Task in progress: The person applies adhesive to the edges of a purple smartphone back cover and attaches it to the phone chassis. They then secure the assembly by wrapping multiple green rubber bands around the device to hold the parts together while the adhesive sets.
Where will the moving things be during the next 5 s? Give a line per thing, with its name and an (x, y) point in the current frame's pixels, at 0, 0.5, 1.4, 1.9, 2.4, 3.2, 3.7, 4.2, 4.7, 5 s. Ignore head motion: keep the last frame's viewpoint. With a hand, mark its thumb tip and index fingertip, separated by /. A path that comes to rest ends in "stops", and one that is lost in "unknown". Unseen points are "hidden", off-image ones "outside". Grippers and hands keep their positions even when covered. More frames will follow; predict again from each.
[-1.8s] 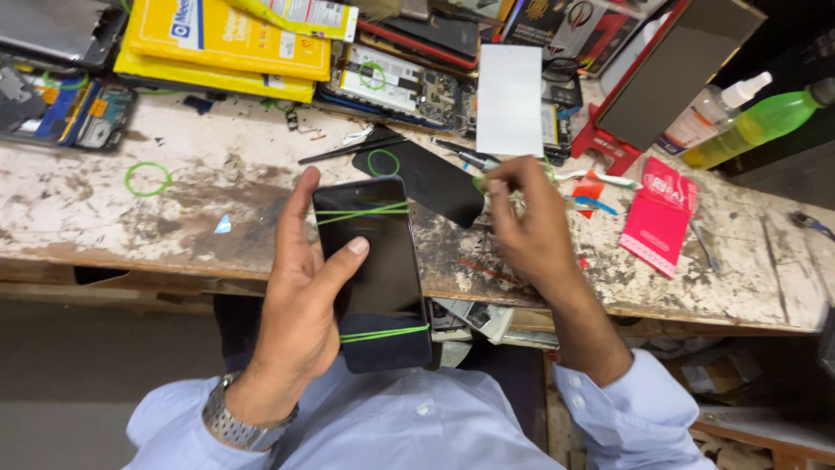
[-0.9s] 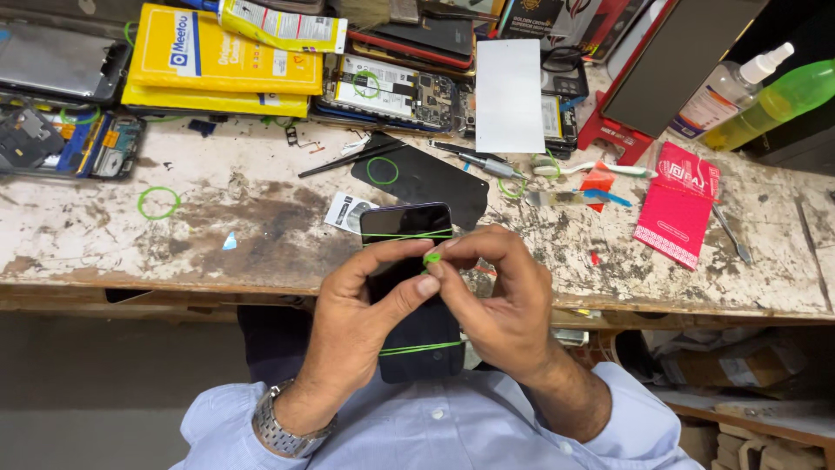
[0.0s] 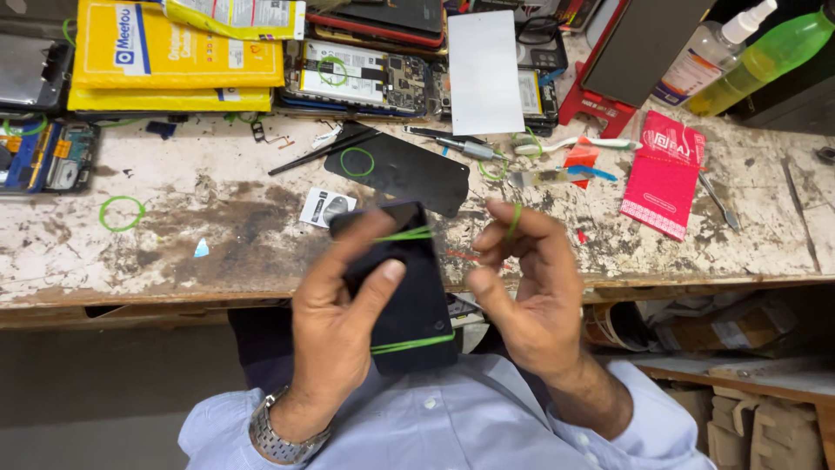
purple smartphone: (398, 287) (401, 293) (417, 312) (425, 274) (418, 297) (400, 308) (391, 285) (318, 241) (354, 193) (331, 202)
green rubber band: (515, 219) (468, 265) (417, 242) (428, 275) (409, 304) (376, 311) (393, 282) (318, 242) (353, 215) (335, 210)
green rubber band: (493, 168) (493, 168) (493, 168) (493, 168) (493, 168) (493, 168) (493, 168) (504, 129) (516, 87) hidden
left hand: (400, 263)/(382, 214) (347, 313)/(350, 245) (399, 301)/(408, 292) (403, 276)/(402, 255) (402, 376)/(435, 339) (365, 335)/(371, 316) (381, 326)/(402, 310) (325, 273)/(338, 217) (335, 211)/(340, 178) (336, 227)/(341, 185)
right hand: (474, 273)/(498, 212) (465, 302)/(461, 270) (658, 218)/(503, 174) (455, 304)/(437, 313) (441, 325)/(425, 307) (592, 342)/(459, 258) (432, 325)/(452, 297) (504, 145)/(511, 137) (525, 87)/(541, 63) (434, 259)/(420, 227)

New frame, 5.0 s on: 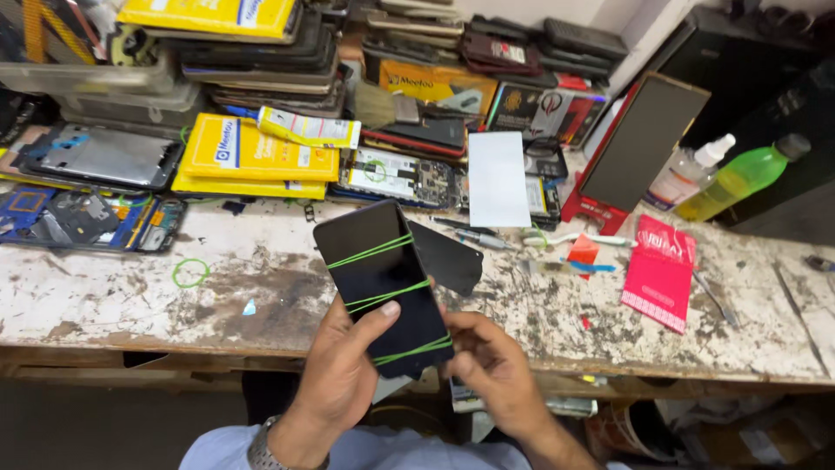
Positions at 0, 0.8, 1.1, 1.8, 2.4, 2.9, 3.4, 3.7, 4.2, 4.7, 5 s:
purple smartphone: (385, 289) (385, 299) (395, 315) (427, 366) (414, 344) (418, 339) (440, 361) (448, 376) (433, 347) (438, 352) (443, 371)
green rubber band: (388, 295) (390, 299) (396, 321) (411, 365) (407, 354) (415, 352) (435, 379) (438, 397) (431, 361) (430, 367) (436, 384)
green rubber band: hidden hidden hidden hidden hidden hidden hidden (452, 307) (456, 332) (448, 335) (453, 362)
left hand: (391, 309)/(396, 276) (350, 281)/(387, 271) (362, 323)/(378, 299) (419, 368)/(417, 337) (395, 320)/(411, 308) (399, 318)/(410, 313) (416, 336)/(423, 332) (425, 347)/(438, 340) (409, 321)/(419, 317) (421, 336)/(424, 316) (433, 360)/(432, 351)
right hand: (464, 344)/(453, 316) (423, 405)/(425, 354) (478, 368)/(468, 339) (500, 350)/(486, 326) (484, 338)/(493, 296) (494, 336)/(500, 293) (563, 316)/(463, 268) (569, 307)/(471, 265) (548, 441)/(540, 394) (482, 373)/(470, 358) (482, 399)/(464, 370)

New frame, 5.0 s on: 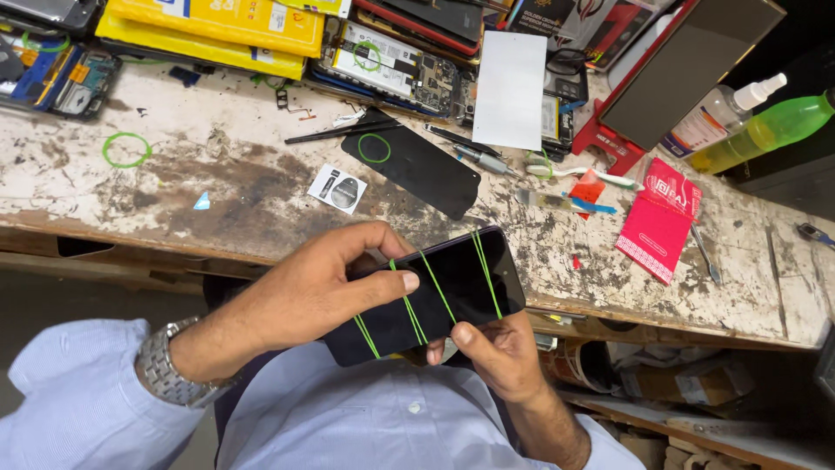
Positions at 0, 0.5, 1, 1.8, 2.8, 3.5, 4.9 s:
purple smartphone: (420, 298) (427, 313) (384, 208) (420, 262) (386, 275) (378, 291) (390, 258)
green rubber band: (411, 311) (395, 284) (378, 256) (419, 311) (380, 287) (372, 300) (396, 279)
green rubber band: (437, 287) (396, 316) (420, 228) (416, 269) (415, 278) (397, 279) (395, 247)
left hand: (410, 285)/(409, 275) (391, 323)/(418, 310) (384, 221)/(412, 231) (410, 267)/(462, 277) (386, 237)/(416, 298) (358, 243)/(412, 291) (341, 234)/(396, 223)
right hand: (460, 328)/(443, 297) (454, 309)/(441, 293) (753, 273)/(671, 259) (676, 338)/(545, 248) (448, 308)/(466, 296) (435, 323)/(454, 309) (423, 346)/(450, 275)

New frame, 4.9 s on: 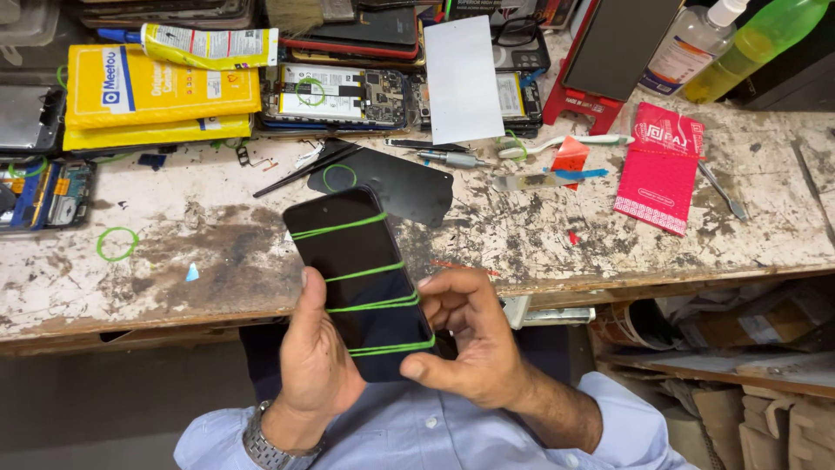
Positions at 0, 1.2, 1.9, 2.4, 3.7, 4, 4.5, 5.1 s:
purple smartphone: (363, 285) (387, 274) (387, 264) (389, 254) (397, 254) (396, 254) (394, 262) (394, 268)
green rubber band: (373, 304) (401, 295) (404, 279) (414, 276) (417, 273) (410, 274) (418, 281) (415, 295)
green rubber band: (365, 273) (386, 259) (381, 248) (388, 248) (397, 239) (396, 238) (396, 248) (394, 258)
left hand: (309, 272)/(364, 247) (343, 312)/(392, 272) (355, 296)/(387, 253) (365, 294)/(395, 254) (412, 361)/(419, 267) (367, 316)/(402, 271) (367, 313)/(404, 296) (383, 333)/(409, 302)
right hand: (412, 366)/(428, 288) (441, 314)/(457, 272) (506, 291)/(469, 288) (496, 278)/(476, 298) (485, 261)/(477, 265) (480, 269)/(474, 262) (452, 288)/(465, 251) (454, 291)/(469, 263)

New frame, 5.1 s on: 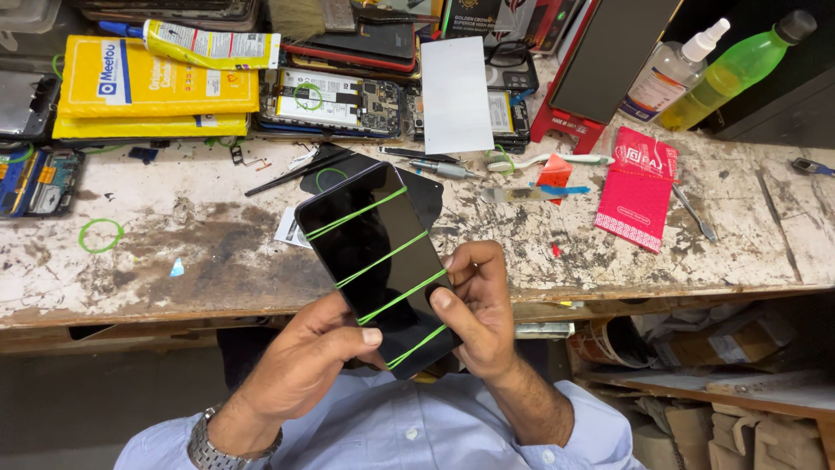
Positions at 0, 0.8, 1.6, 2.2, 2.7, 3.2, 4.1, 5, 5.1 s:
purple smartphone: (382, 269) (382, 267) (357, 272) (344, 278) (350, 273) (346, 270) (335, 208) stops
green rubber band: (402, 296) (409, 295) (381, 302) (357, 312) (356, 304) (351, 298) (337, 238) (357, 231) (359, 232)
green rubber band: (382, 260) (383, 258) (354, 259) (340, 264) (346, 255) (341, 250) (333, 192) stops
left hand: (368, 333)/(395, 304) (360, 329)/(397, 299) (309, 289)/(361, 275) (284, 282)/(346, 262) (282, 276)/(346, 257) (279, 270)/(344, 255) (274, 192)/(361, 182) (340, 221)/(346, 190) (345, 216)/(347, 191)
right hand: (439, 293)/(455, 267) (444, 290)/(459, 266) (434, 312)/(438, 259) (411, 307)/(407, 265) (412, 297)/(414, 251) (411, 296)/(411, 257) (439, 279)/(431, 206) (380, 337)/(372, 254) (379, 343)/(368, 260)

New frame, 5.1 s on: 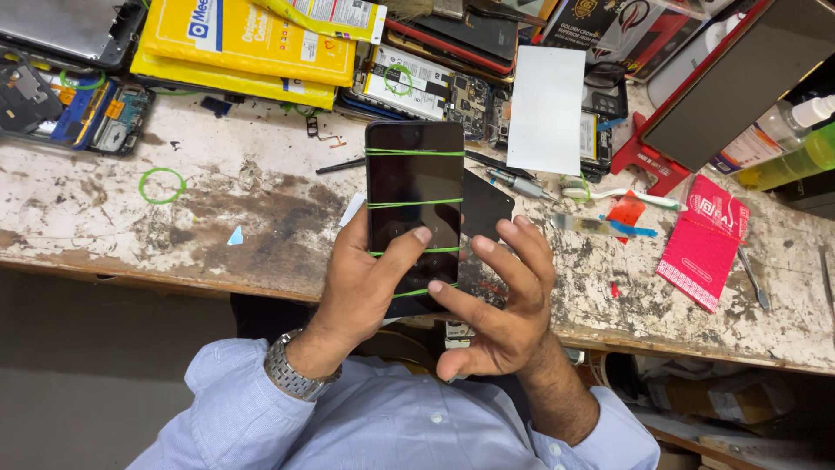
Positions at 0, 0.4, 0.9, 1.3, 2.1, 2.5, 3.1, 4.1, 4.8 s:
purple smartphone: (414, 221) (416, 221) (420, 221) (416, 221) (414, 223) (413, 228) (410, 233) stops
green rubber band: (431, 251) (421, 251) (417, 253) (422, 253) (419, 254) (413, 258) (411, 259) (411, 265) (410, 266)
left hand: (420, 232)/(425, 202) (393, 227)/(419, 198) (392, 227)/(420, 206) (395, 233)/(420, 199) (387, 229)/(422, 197) (380, 228)/(426, 198) (373, 223)/(424, 207) (366, 226)/(412, 214) (367, 222)/(432, 221)
right hand: (437, 383)/(436, 285) (435, 367)/(439, 271) (426, 351)/(436, 257) (435, 361)/(441, 273) (445, 378)/(448, 291) (528, 390)/(516, 318) (524, 369)/(513, 320) (532, 367)/(510, 317) (542, 376)/(509, 317)

